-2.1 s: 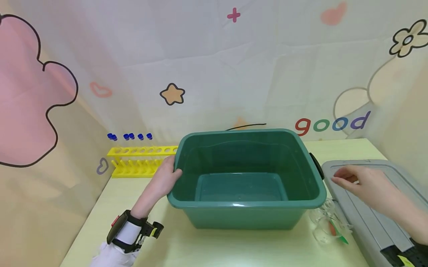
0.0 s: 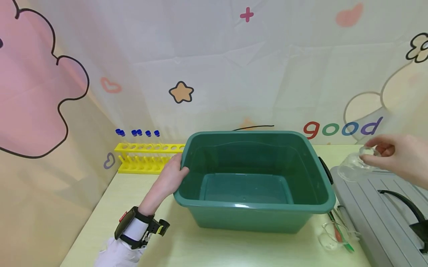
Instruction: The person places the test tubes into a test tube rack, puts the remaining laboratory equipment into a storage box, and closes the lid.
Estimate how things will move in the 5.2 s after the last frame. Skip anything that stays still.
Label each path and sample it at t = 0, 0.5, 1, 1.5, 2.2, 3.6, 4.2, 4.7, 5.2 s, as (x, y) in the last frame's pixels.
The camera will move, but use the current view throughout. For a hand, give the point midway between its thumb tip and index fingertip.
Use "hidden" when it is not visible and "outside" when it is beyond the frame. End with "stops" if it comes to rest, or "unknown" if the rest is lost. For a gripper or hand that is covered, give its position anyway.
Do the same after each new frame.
small clear glass bottle: (354, 166) (293, 146) (230, 155) (216, 161) (216, 170) (211, 173) stops
right hand: (356, 151) (292, 134) (231, 146) (215, 154) (216, 161) (210, 165) (217, 151) (244, 134) (281, 134)

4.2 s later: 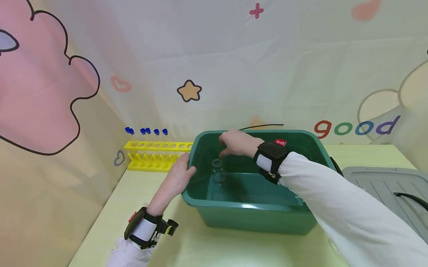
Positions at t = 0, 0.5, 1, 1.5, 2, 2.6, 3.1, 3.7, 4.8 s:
clear glass beaker: (345, 240) (345, 240) (345, 240) (345, 240) (345, 240) (344, 238) (354, 219) (374, 161) (234, 154)
right hand: (224, 151) (252, 134) (291, 134) (342, 155) (340, 206) (336, 228) (347, 209) (366, 155) (236, 149)

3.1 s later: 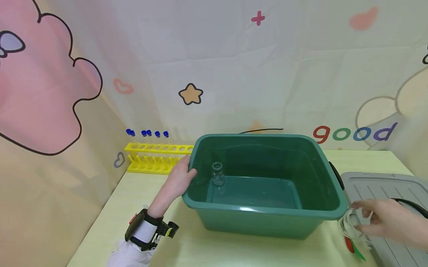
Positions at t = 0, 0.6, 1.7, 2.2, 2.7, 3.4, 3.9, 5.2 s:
clear glass beaker: (352, 223) (371, 166) (235, 157) (218, 175) (213, 182) (215, 185) stops
right hand: (345, 213) (364, 159) (236, 152) (219, 170) (214, 177) (216, 179) (214, 181) (237, 153)

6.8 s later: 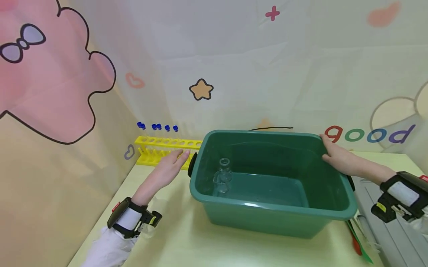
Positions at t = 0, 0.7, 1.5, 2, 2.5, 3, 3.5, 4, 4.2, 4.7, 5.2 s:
glass alcohol lamp with wick: (148, 228) (148, 228) (151, 224) (152, 224) (144, 197) (168, 157) (220, 158) (233, 174) (236, 182) (236, 190) hidden
left hand: (192, 151) (163, 188) (157, 213) (155, 214) (151, 189) (172, 152) (221, 150) (237, 165) (239, 171) (241, 178) (236, 184)

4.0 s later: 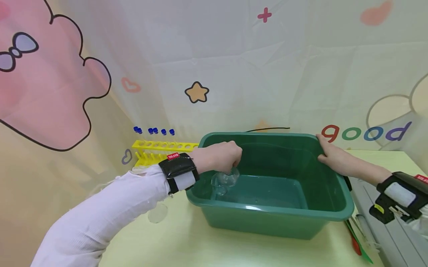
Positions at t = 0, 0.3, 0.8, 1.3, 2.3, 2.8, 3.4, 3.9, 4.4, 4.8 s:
glass alcohol lamp with wick: (229, 177) (232, 184) (232, 192) hidden hidden hidden (220, 198) stops
left hand: (234, 167) (236, 173) (238, 180) (233, 186) unknown

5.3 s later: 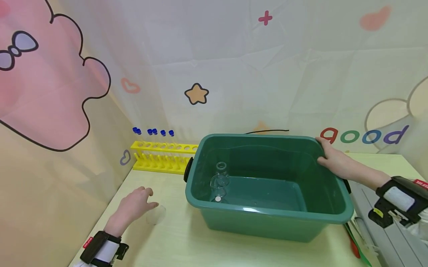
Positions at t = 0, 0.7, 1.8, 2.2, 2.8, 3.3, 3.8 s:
translucent plastic funnel: (156, 214) (155, 213) (154, 194) (156, 174) (189, 154) (212, 150) (241, 159)
left hand: (162, 197) (161, 200) (160, 179) (162, 162) (193, 143) (219, 140) (246, 149)

